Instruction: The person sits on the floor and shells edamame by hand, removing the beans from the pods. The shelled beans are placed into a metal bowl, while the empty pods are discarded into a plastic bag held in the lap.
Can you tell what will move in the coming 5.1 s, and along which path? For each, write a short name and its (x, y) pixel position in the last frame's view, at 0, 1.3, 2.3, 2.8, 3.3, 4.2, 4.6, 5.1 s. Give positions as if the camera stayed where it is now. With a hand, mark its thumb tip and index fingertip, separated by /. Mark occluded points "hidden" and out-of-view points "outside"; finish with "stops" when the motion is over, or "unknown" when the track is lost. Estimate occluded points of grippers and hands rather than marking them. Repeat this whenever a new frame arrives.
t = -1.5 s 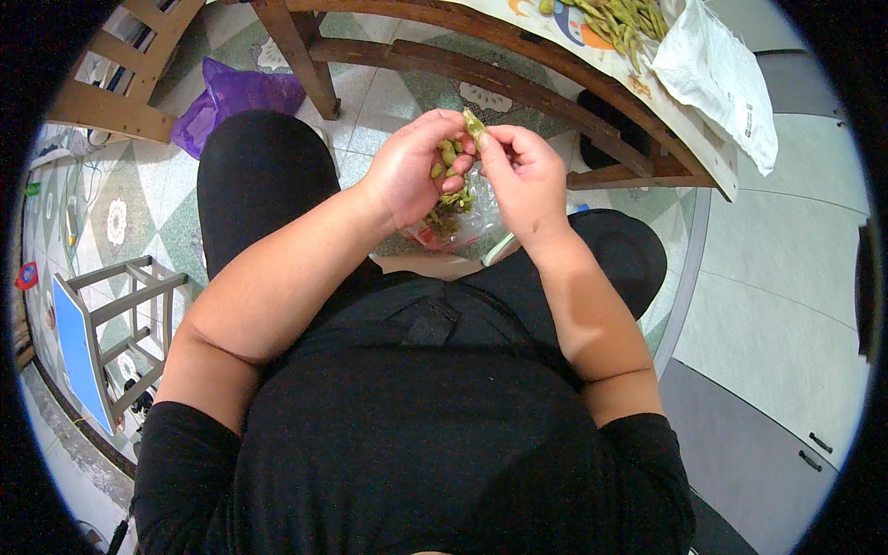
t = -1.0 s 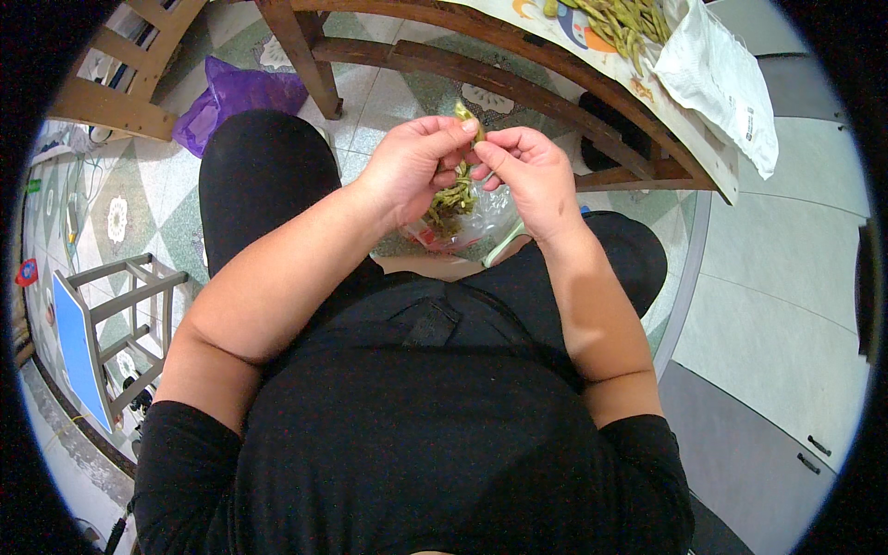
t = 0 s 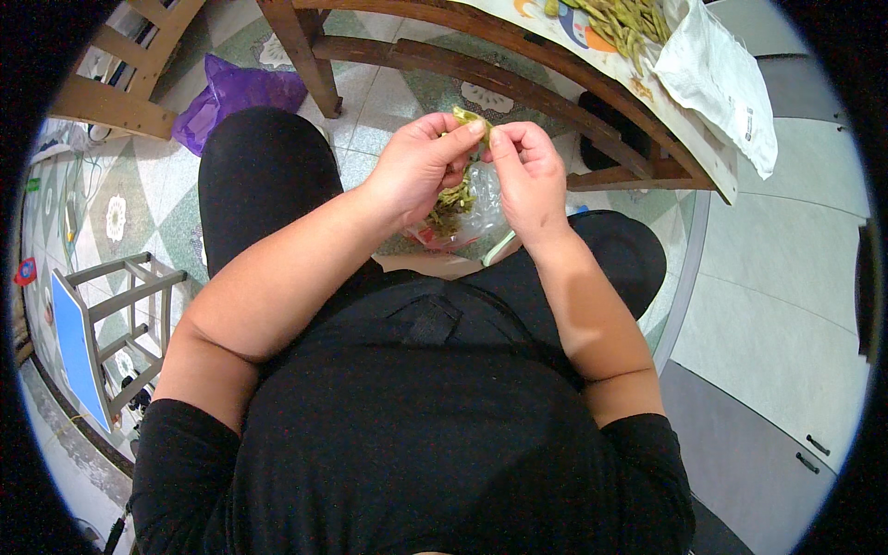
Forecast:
green edamame pod: (473, 123) (495, 105) (469, 161) (432, 187) (429, 162) (429, 163) (429, 172) hidden
handful of shelled edamame beans: hidden hidden hidden hidden (399, 211) (421, 203) (404, 211) (406, 197)
left hand: (476, 127)/(474, 135) (440, 87)/(432, 111) (472, 179)/(466, 176) (436, 191)/(421, 204) (420, 169)/(416, 179) (422, 171)/(444, 169) (411, 177)/(424, 180) (409, 164)/(431, 175)
right hand: (491, 136)/(489, 141) (519, 114)/(509, 117) (482, 155)/(458, 180) (444, 210)/(438, 222) (440, 198)/(444, 189) (440, 188)/(446, 191) (436, 191)/(452, 196) (439, 178)/(436, 165)

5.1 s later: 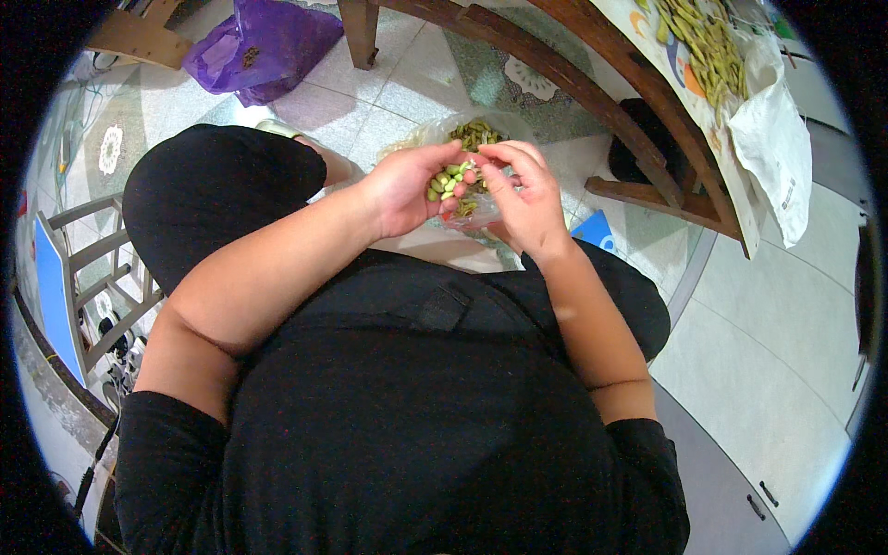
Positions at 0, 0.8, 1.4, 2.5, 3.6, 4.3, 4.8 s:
handful of shelled edamame beans: (448, 180) (301, 55) hidden hidden hidden hidden hidden
left hand: (459, 145)/(481, 162) (315, 24)/(334, 27) (371, 57)/(388, 65) (386, 77)/(407, 76) unknown
right hand: (489, 168)/(489, 153) (493, 167)/(500, 168) (457, 94)/(462, 95) (397, 86)/(394, 75) (540, 141)/(547, 133) (546, 160)/(548, 153) (688, 131)/(665, 116)

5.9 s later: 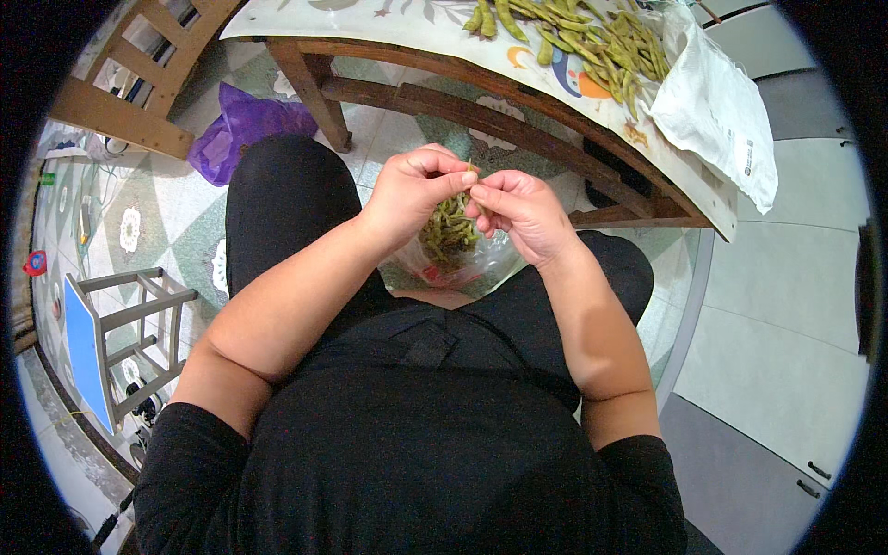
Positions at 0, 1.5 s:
right hand: (480, 187)/(477, 193) (487, 178)/(486, 175)

